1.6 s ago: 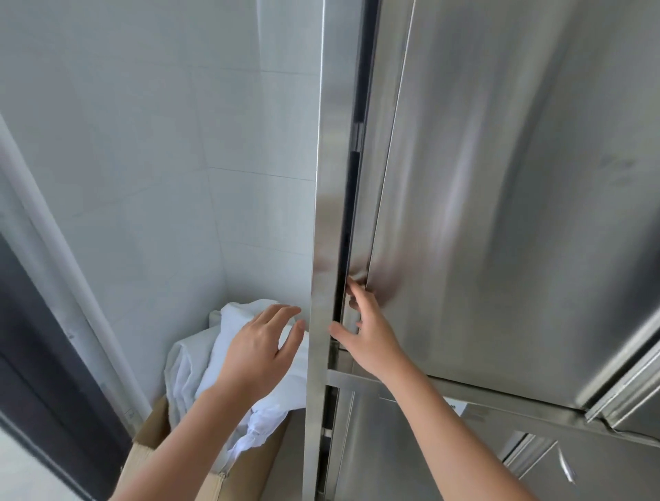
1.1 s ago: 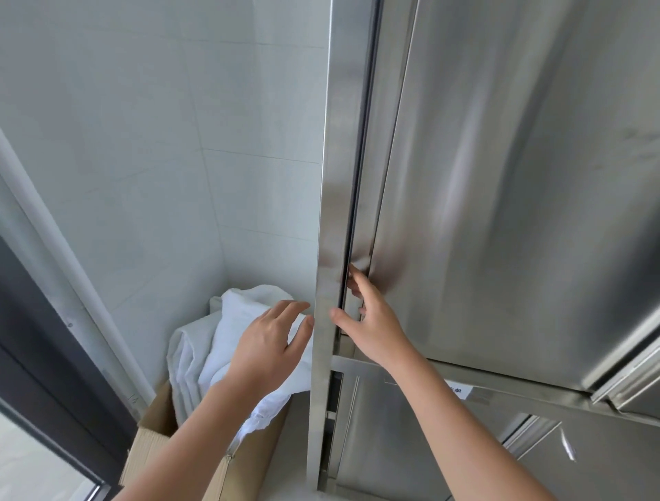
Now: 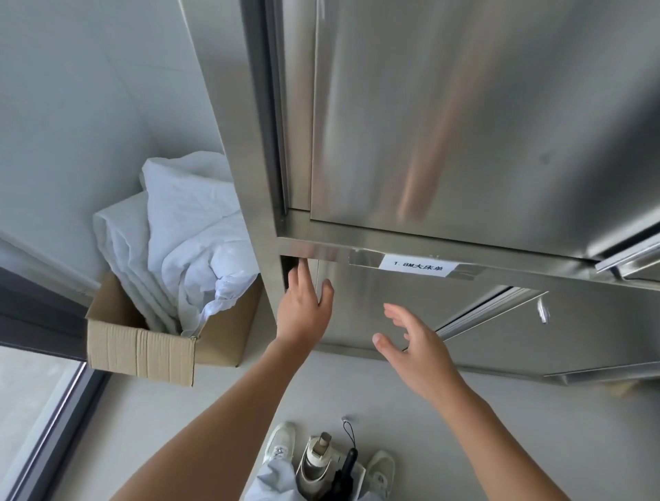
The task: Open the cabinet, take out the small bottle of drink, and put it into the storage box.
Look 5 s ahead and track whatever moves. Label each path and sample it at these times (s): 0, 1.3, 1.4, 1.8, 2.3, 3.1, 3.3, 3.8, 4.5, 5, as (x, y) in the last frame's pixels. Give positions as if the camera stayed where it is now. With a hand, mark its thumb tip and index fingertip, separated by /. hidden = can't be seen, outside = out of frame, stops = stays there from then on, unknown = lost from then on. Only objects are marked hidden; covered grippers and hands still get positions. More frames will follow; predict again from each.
short steel sliding door: (382, 305) (444, 317) (451, 317) (468, 315) (483, 320) (451, 311) stops
small drink bottle with red foil cap: hidden (328, 279) (328, 279) (328, 279) (328, 279) (328, 279) (328, 279) (328, 283) (354, 453) outside
left hand: (325, 281)/(305, 260) (414, 297)/(399, 271) (416, 304)/(400, 278) (375, 323)/(362, 302) (382, 317)/(368, 299) (311, 313)/(306, 301) (306, 317)/(301, 304) (298, 325)/(293, 311) (309, 488)/(300, 464) outside
right hand: (376, 337)/(384, 307) (446, 349)/(455, 321) (447, 344)/(454, 318) (434, 306)/(453, 285) (445, 304)/(462, 285) (346, 304)/(357, 287) (327, 294)/(341, 281) (316, 290)/(324, 287) (342, 464)/(349, 447) outside

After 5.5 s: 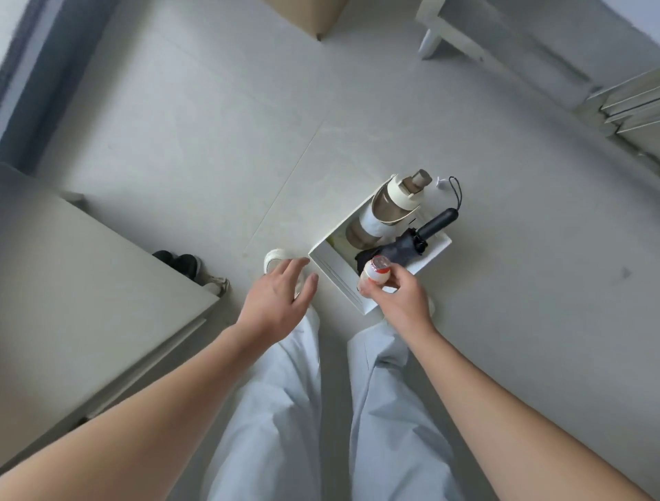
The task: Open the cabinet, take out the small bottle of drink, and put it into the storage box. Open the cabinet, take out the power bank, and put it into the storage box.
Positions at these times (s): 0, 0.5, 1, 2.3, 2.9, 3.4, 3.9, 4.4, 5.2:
small drink bottle with red foil cap: (375, 274) (354, 252) (332, 256) (326, 252) (336, 252) (336, 252) (336, 252) hidden hidden
left hand: (313, 275)/(307, 262) (311, 250)/(306, 243) (309, 246)/(303, 240) (303, 252)/(298, 248) (314, 252)/(309, 249) (318, 256)/(311, 252) (554, 5)/(471, 4) unknown
right hand: (362, 284)/(371, 276) (343, 259)/(351, 255) (324, 262)/(328, 253) (324, 257)/(335, 258) (333, 268)/(339, 258) (345, 257)/(352, 243) outside unknown

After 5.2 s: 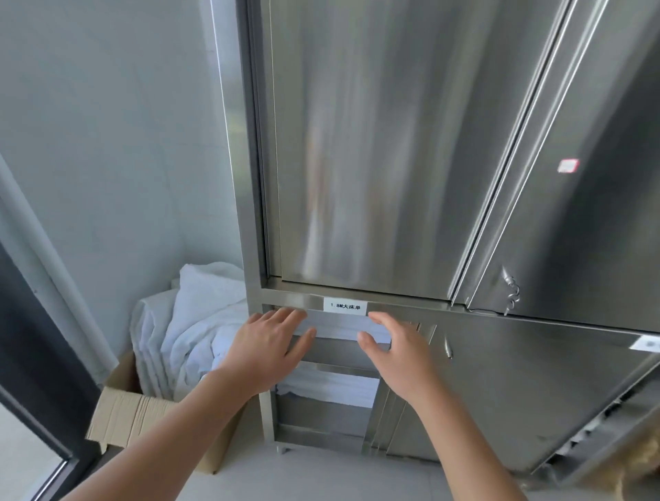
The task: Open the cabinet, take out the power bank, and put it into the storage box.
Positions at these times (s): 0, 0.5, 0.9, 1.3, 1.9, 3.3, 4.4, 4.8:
short steel sliding door: (392, 403) (392, 403) (392, 403) (392, 403) (396, 378) (394, 376) (365, 379) (365, 382)
left hand: (311, 328)/(304, 317) (267, 325)/(271, 320) (272, 327)/(278, 326) (276, 321)/(285, 325) (328, 329)/(327, 329) (283, 322)/(279, 326) (214, 319)/(215, 324) (216, 323)/(216, 324)
right hand: (362, 332)/(368, 311) (305, 342)/(320, 336) (310, 341)/(326, 337) (316, 338)/(332, 334) (368, 336)/(378, 336) (335, 333)/(348, 324) (263, 327)/(277, 316) (265, 330)/(277, 319)

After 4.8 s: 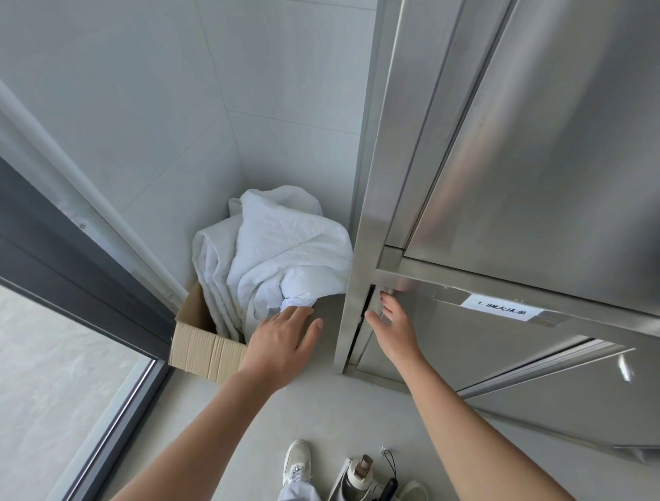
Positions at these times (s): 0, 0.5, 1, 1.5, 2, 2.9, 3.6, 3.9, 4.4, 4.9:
short steel sliding door: (459, 351) (430, 326) stops
left hand: (315, 320)/(310, 312) (443, 343)/(434, 333) (631, 450)/(578, 408) outside outside unknown
right hand: (368, 313)/(379, 294) (500, 364)/(516, 348) outside outside outside unknown

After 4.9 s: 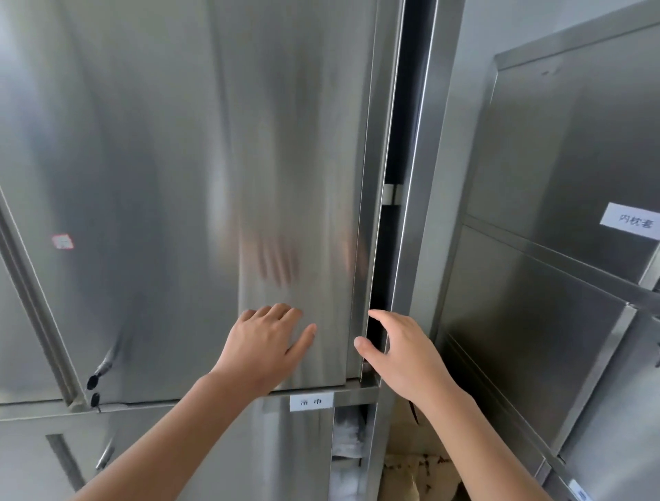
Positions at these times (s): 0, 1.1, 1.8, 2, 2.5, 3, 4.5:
steel sliding door with keys and sticker: (201, 196) (201, 193) (44, 178) (3, 177) outside (143, 244) (143, 244)
left hand: (311, 326)/(299, 318) (293, 284)/(281, 280) (166, 309)/(161, 308) (120, 324)/(121, 320) (85, 328)/(90, 323) (215, 326)/(215, 315) (272, 326)/(260, 328)
right hand: (358, 333)/(370, 301) (348, 279)/(360, 255) (232, 281)/(236, 270) (205, 278)/(206, 273) (171, 289)/(179, 277) (268, 326)/(280, 310) (298, 328)/(299, 312)

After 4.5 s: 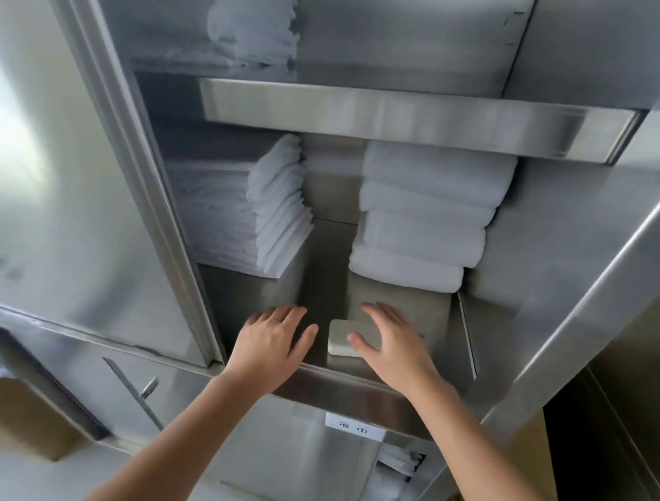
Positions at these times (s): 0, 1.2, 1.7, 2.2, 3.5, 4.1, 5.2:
white power bank: (359, 339) (357, 322) (382, 359) (427, 368) hidden outside outside
left hand: (313, 325)/(304, 314) (301, 314)/(304, 302) (322, 338)/(323, 334) (347, 352)/(339, 324) unknown
right hand: (352, 332)/(360, 304) (343, 345)/(363, 308) (366, 380)/(392, 341) (409, 407)/(441, 332) unknown

